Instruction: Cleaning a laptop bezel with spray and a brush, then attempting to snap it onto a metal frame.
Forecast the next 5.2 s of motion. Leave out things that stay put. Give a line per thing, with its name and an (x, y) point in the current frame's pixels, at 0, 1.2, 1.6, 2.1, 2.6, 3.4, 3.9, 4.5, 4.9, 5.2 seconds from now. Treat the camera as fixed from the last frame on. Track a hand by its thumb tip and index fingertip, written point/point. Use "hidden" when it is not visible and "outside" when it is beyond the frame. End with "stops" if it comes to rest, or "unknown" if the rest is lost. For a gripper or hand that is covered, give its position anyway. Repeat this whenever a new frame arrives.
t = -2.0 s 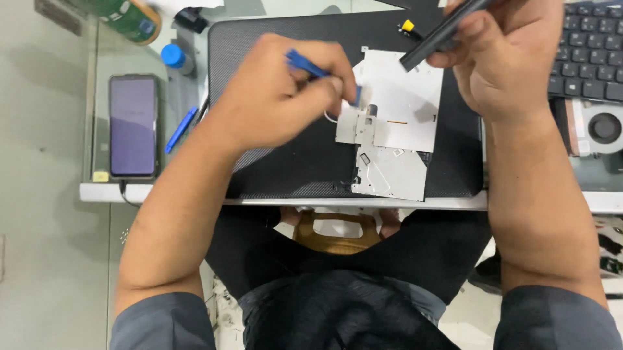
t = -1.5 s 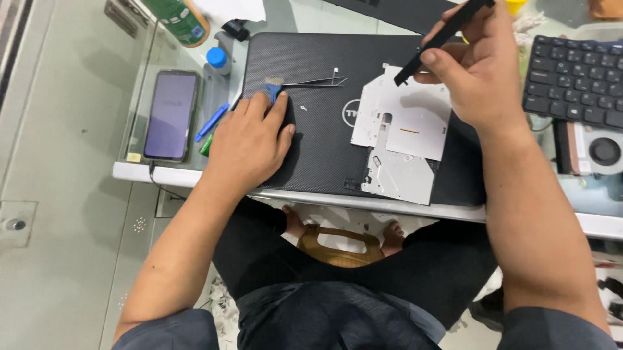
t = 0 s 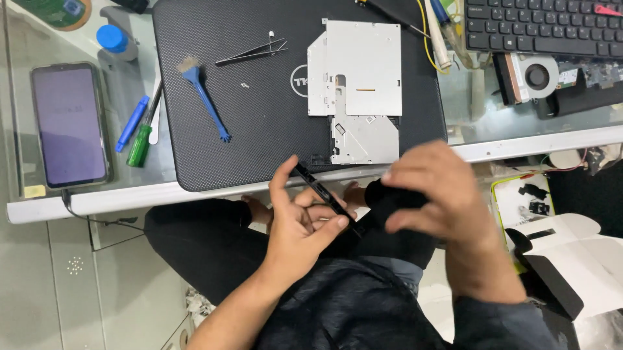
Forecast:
black plastic bezel strip: (327, 197) (356, 174) (356, 172) (358, 170) (357, 169) (355, 168) (354, 168) (350, 180) (335, 178) (360, 179)
left hand: (344, 219)/(297, 162) (316, 179)/(312, 165) (312, 179)/(310, 163) (313, 178)/(312, 163) (318, 176)/(309, 155) (326, 170)/(312, 150) (329, 169)/(314, 153) (321, 184)/(308, 167) (316, 185)/(300, 151) (370, 181)/(368, 144)
right hand: (381, 221)/(385, 173) (384, 175)/(396, 159) (388, 174)/(401, 169) (391, 172)/(405, 161) (389, 173)/(390, 164) (390, 171)/(394, 167) (391, 170)/(395, 165) (378, 187)/(403, 149) (362, 195)/(376, 143) (367, 193)/(372, 139)

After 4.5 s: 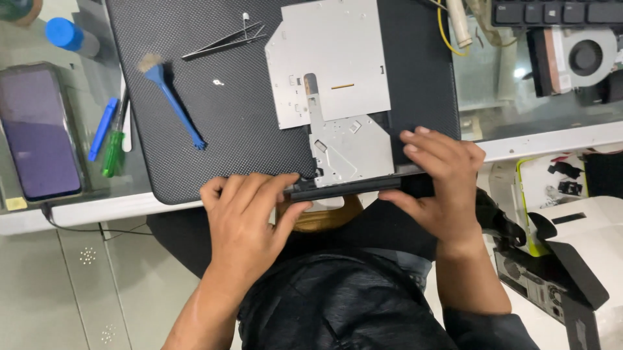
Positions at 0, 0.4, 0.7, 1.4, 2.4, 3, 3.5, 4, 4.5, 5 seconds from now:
black plastic bezel strip: (344, 190) (325, 191) (354, 192) (354, 192) (339, 195) (332, 194) (330, 196) (327, 198) (327, 201) (344, 210)
silver laptop optical drive: (335, 87) (335, 87) (335, 87) (335, 87) (335, 87) (335, 87) (335, 87) (335, 87) (335, 87) (332, 101)
left hand: (309, 197)/(295, 177) (303, 201)/(283, 163) (365, 196)/(362, 154) (365, 195)/(354, 154) (342, 201)/(326, 154) (329, 200)/(317, 158) (302, 198)/(302, 171) (290, 201)/(276, 180) (292, 204)/(281, 182) (301, 228)/(285, 198)
right hand: (378, 195)/(407, 152) (357, 207)/(375, 146) (363, 206)/(370, 142) (375, 158)/(356, 160) (378, 164)/(358, 168) (360, 166)/(344, 173) (365, 171)/(347, 174) (371, 171)/(352, 174) (367, 169)/(352, 176) (385, 183)/(366, 158)

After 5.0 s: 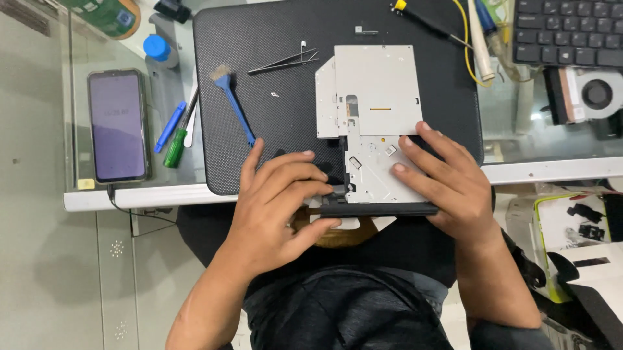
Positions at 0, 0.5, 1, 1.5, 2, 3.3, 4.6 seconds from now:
black plastic bezel strip: (380, 209) outside (487, 55) (413, 123) (414, 142) (416, 135) (436, 148)
silver laptop optical drive: (374, 117) (451, 66) (361, 94) (329, 131) (342, 146) (346, 139) (377, 154)
left hand: (342, 221)/(329, 194) (352, 75)/(319, 5) (298, 120)/(302, 90) (278, 137)/(267, 94) (292, 138)/(308, 107) (300, 148)/(302, 116) (318, 162)/(345, 148)
right hand: (417, 188)/(400, 167) (538, 95)/(545, 79) (471, 126)/(497, 69) (411, 187)/(422, 129) (427, 152)/(421, 139) (422, 164)/(429, 144) (439, 143)/(426, 135)

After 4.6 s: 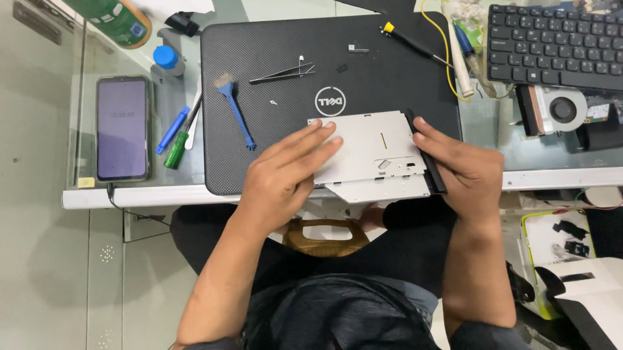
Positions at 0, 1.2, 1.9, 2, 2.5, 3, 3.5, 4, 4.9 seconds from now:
black plastic bezel strip: (424, 152) (435, 156) (442, 160) (443, 160) (450, 162) (456, 154) (461, 161) (458, 164) (446, 156)
silver laptop optical drive: (370, 157) (371, 159) (363, 163) (362, 164) (345, 165) (341, 163) (342, 165) (341, 167) (335, 158)
left hand: (315, 160)/(341, 147) (332, 178)/(354, 175) (315, 183)/(336, 178) (311, 186)/(332, 179) (287, 171)/(289, 179) (273, 164)/(272, 172) (236, 159)/(262, 155) (252, 178)/(259, 155) (268, 155)/(271, 162)
right hand: (427, 147)/(415, 139) (433, 150)/(420, 149) (439, 154)/(429, 156) (442, 153)/(432, 156) (443, 155)/(450, 152) (448, 147)/(457, 142) (452, 158)/(452, 142) (456, 156)/(448, 146) (442, 148)/(446, 148)

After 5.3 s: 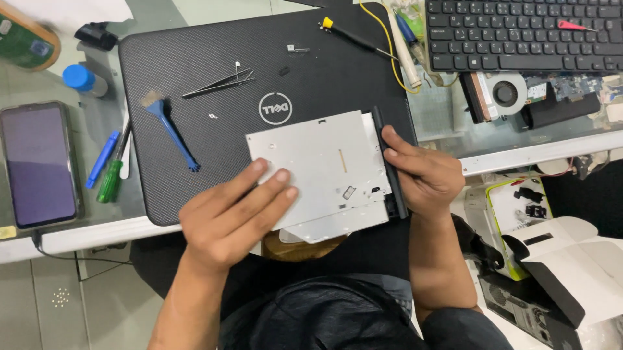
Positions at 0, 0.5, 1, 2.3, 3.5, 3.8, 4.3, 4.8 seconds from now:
black plastic bezel strip: (390, 163) (387, 167) (374, 147) (353, 145) (362, 114) (345, 87) (338, 86) (334, 89)
silver laptop optical drive: (323, 175) (330, 179) (304, 157) (285, 148) (294, 114) (274, 91) (256, 95) (256, 97)
left hand: (284, 184)/(291, 189) (289, 184)/(299, 185) (240, 157)/(242, 117) (225, 142)/(250, 131) (259, 101)/(212, 143) (234, 74)/(222, 122) (203, 78)/(191, 126) (204, 77)/(202, 123)
right hand: (389, 153)/(390, 152) (383, 156)/(382, 152) (383, 160)/(383, 135) (363, 163)/(348, 140) (366, 76)/(377, 116) (342, 50)/(356, 87) (341, 97)/(333, 78) (337, 96)/(319, 50)

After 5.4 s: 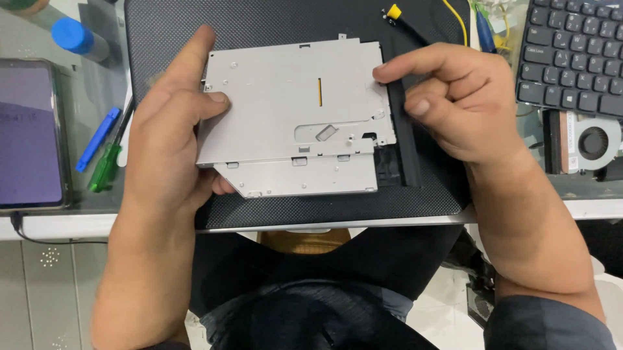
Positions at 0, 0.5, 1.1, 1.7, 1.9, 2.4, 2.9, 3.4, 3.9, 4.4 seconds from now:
black plastic bezel strip: (401, 114) (393, 107) (391, 120) (404, 130) (402, 131) (405, 122) (417, 118) (419, 120) (414, 82) (427, 189)
silver laptop optical drive: (300, 117) (293, 117) (299, 128) (303, 130) (301, 131) (300, 132) (295, 133) (295, 135) (291, 95) (344, 183)
left hand: (219, 100)/(215, 29) (210, 100)/(231, 34) (224, 106)/(251, 52) (223, 104)/(231, 25) (219, 111)/(235, 26) (218, 114)/(213, 18) (195, 122)/(176, 8) (198, 129)/(177, 15) (197, 94)/(187, 29) (275, 170)/(269, 127)
right hand: (408, 101)/(386, 69) (385, 139)/(389, 105) (392, 142)/(384, 131) (415, 157)/(389, 143) (413, 146)/(390, 147) (410, 157)/(388, 155) (409, 145)/(404, 161) (405, 144)/(405, 171) (433, 102)/(412, 120) (430, 228)/(418, 204)

